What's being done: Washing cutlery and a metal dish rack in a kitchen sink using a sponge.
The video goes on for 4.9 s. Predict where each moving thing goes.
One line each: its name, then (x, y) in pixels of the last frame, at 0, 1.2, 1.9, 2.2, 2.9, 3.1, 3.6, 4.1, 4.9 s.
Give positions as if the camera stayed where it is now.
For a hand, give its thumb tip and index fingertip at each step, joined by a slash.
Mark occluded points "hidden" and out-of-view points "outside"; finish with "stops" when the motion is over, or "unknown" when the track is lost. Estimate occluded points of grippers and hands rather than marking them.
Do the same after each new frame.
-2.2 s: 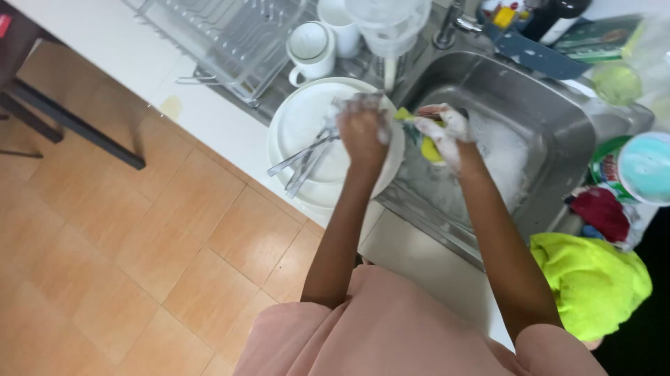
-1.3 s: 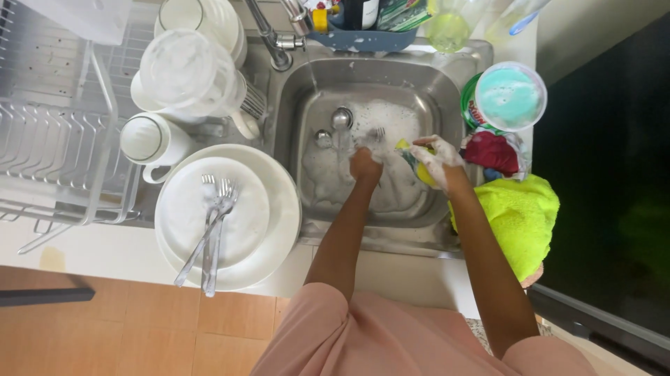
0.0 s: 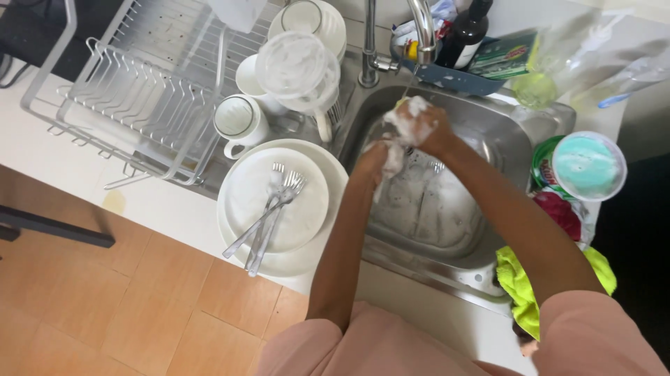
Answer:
yellow and green sponge: (405, 110) (448, 97) (458, 103) (444, 139) (408, 188) (396, 191) (348, 201) (361, 202) (496, 206)
metal fork: hidden (391, 129) (420, 146) (417, 138) (381, 140) (359, 134) (282, 173) (266, 211) (272, 211)
left hand: (380, 127)/(389, 123) (388, 134)/(397, 140) (415, 161)/(426, 150) (410, 148)/(418, 139) (383, 132)/(389, 125) (363, 135)/(373, 125) (289, 184)/(283, 161) (304, 189)/(295, 160) (433, 199)/(430, 187)
right hand: (387, 131)/(399, 108) (449, 105)/(451, 90) (454, 100)/(470, 84) (455, 113)/(452, 117) (404, 164)/(410, 146) (387, 165)/(387, 152) (332, 174)/(329, 174) (348, 178)/(344, 177) (498, 186)/(496, 176)

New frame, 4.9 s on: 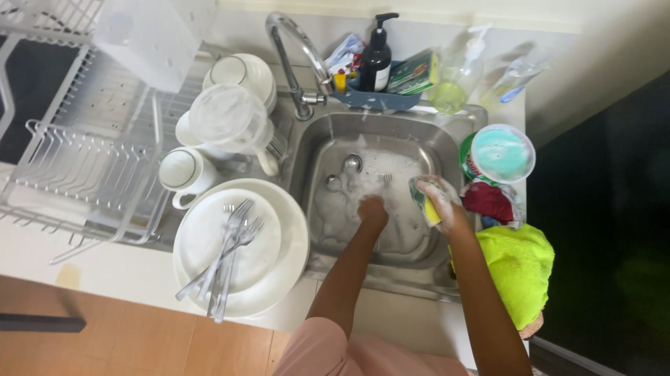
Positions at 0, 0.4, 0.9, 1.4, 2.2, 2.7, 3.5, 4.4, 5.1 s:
yellow and green sponge: (425, 203) (415, 200) (344, 159) (333, 137) (334, 141) (364, 142) (364, 118) (339, 177) (266, 208)
metal fork: (371, 207) (369, 191) (328, 160) (330, 174) (335, 184) (322, 169) (355, 169) (306, 142) (220, 239)
left hand: (384, 212)/(379, 201) (375, 194)/(365, 185) (331, 166)/(327, 153) (329, 167)/(330, 154) (335, 162)/(339, 152) (323, 159)/(330, 152) (347, 184)/(351, 172) (312, 153)/(312, 144) (238, 222)/(237, 216)
right hand: (420, 184)/(419, 177) (414, 184)/(412, 178) (336, 154)/(331, 138) (336, 144)/(330, 143) (338, 146)/(329, 144) (366, 128)/(354, 123) (331, 119)/(338, 119) (339, 174)/(332, 168) (256, 198)/(260, 178)

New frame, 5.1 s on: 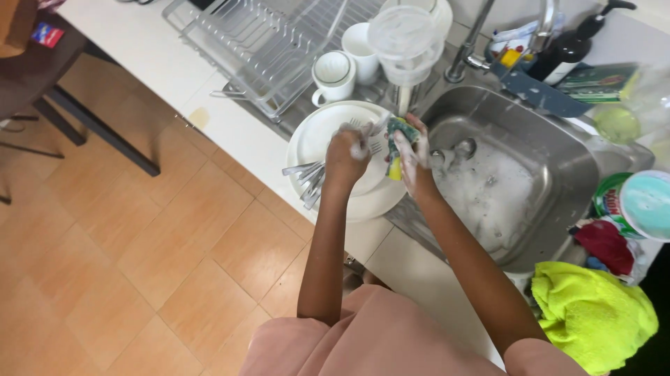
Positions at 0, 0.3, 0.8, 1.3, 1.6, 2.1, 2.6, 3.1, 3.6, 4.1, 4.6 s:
yellow and green sponge: (399, 146) (379, 152) (440, 152) (502, 198) (493, 212) (496, 208) (522, 169) (516, 101) (489, 111) (522, 104) (518, 117)
metal fork: (345, 151) (336, 156) (337, 159) (340, 164) stops
metal fork: hidden hidden hidden hidden (482, 195) (476, 188) (487, 172) (469, 129) (456, 155) (469, 142) (471, 136)
left hand: (368, 145)/(369, 140) (341, 154)/(345, 149) (378, 152)/(373, 129) (496, 188)/(494, 175) (483, 208)/(485, 182) (485, 200)/(477, 189) (502, 163)/(502, 151) (478, 114)/(480, 100) (478, 135)/(476, 127) (480, 126)/(484, 117) (482, 121)/(486, 114)
right hand: (398, 132)/(407, 115) (371, 141)/(377, 124) (440, 138)/(444, 128) (505, 188)/(506, 184) (497, 200)/(505, 196) (503, 197)/(493, 198) (526, 161)/(539, 144) (508, 91)/(523, 72) (494, 123)/(483, 110) (528, 112)/(523, 103) (518, 132)/(516, 121)

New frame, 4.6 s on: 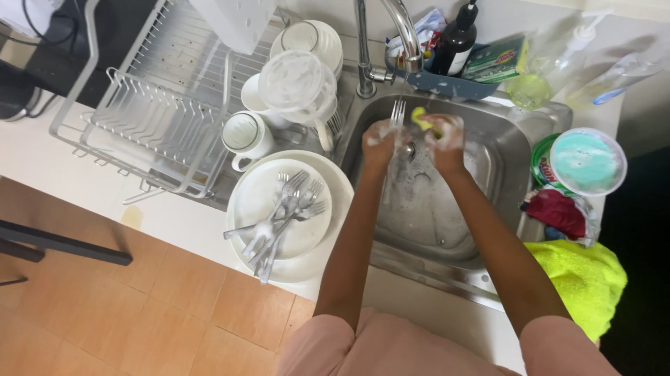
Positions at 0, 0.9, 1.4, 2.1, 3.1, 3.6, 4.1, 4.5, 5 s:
yellow and green sponge: (424, 120) (430, 127) (428, 153) (344, 176) (399, 173) (469, 192) (467, 200) (467, 198) (444, 168)
metal fork: (394, 146) (413, 171) (403, 156) (296, 191) (289, 223) stops
metal spoon: hidden hidden hidden hidden hidden hidden (411, 191) (424, 185) (413, 168)
left hand: (396, 132)/(398, 124) (418, 143)/(424, 150) (403, 157)/(408, 152) (286, 209)/(287, 201) (322, 194)/(320, 196) (437, 206)/(421, 196) (420, 201)/(408, 182) (427, 197)/(423, 186) (418, 174)/(422, 166)
right hand: (429, 133)/(424, 124) (417, 128)/(419, 116) (415, 146)/(423, 134) (324, 174)/(324, 158) (392, 159)/(394, 148) (473, 204)/(473, 182) (474, 187)/(473, 181) (469, 183)/(468, 179) (440, 162)/(446, 148)

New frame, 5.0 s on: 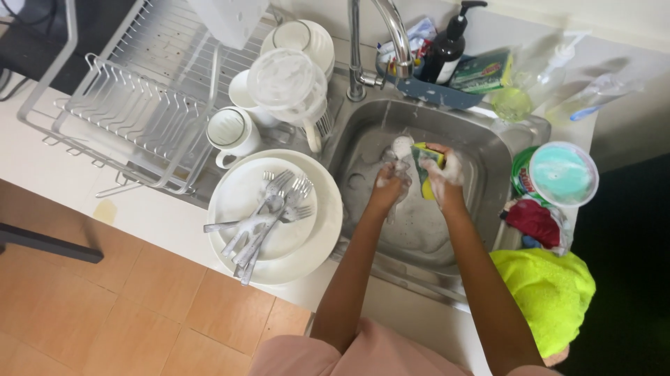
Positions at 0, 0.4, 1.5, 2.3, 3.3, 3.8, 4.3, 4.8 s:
yellow and green sponge: (427, 167) (404, 130) (411, 147) (438, 151) (412, 150) (414, 149) (445, 131) (448, 129)
metal spoon: (398, 167) (380, 143) (391, 171) (399, 173) (393, 181) (399, 180) (395, 162) (409, 167)
left hand: (402, 173)/(406, 166) (383, 148)/(388, 139) (393, 167)/(394, 168) (404, 175)/(413, 176) (400, 172)/(398, 167) (407, 160)/(410, 165) (398, 165)/(407, 164) (410, 177)/(417, 168)
right hand: (424, 161)/(430, 147) (401, 125)/(406, 114) (417, 114)/(414, 117) (408, 135)/(427, 120) (408, 152)/(420, 141) (406, 163)/(411, 135) (454, 122)/(463, 110) (448, 104)/(451, 102)

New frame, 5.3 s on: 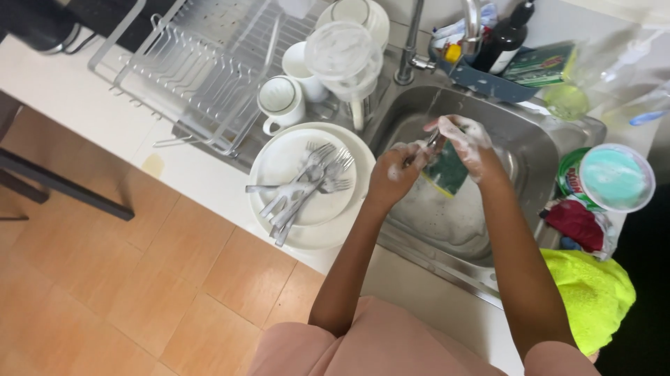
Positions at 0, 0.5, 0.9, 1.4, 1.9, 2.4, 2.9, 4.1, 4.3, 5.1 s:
yellow and green sponge: (447, 168) (372, 188) (371, 186) (428, 172) (461, 158) (469, 174) (454, 118) (433, 138) (452, 120) (464, 131)
metal spoon: (419, 153) (327, 178) (313, 170) (303, 170) (295, 175) stops
metal spoon: hidden hidden hidden hidden hidden (413, 156) (425, 139) (429, 153) (437, 149) (440, 155)
left hand: (426, 154)/(423, 149) (332, 186)/(321, 167) (314, 183)/(298, 175) (336, 170)/(321, 156) (425, 171)/(422, 162) (414, 160)/(412, 158) (432, 140)/(434, 135) (435, 160)/(437, 158) (436, 155)/(441, 144) (440, 165)/(443, 154)
right hand: (440, 121)/(429, 128) (353, 159)/(351, 156) (350, 156)/(348, 144) (429, 136)/(428, 135) (476, 151)/(484, 145) (483, 176)/(487, 163) (451, 114)/(471, 102) (442, 115)/(455, 110) (479, 107)/(472, 112) (451, 118)/(463, 119)

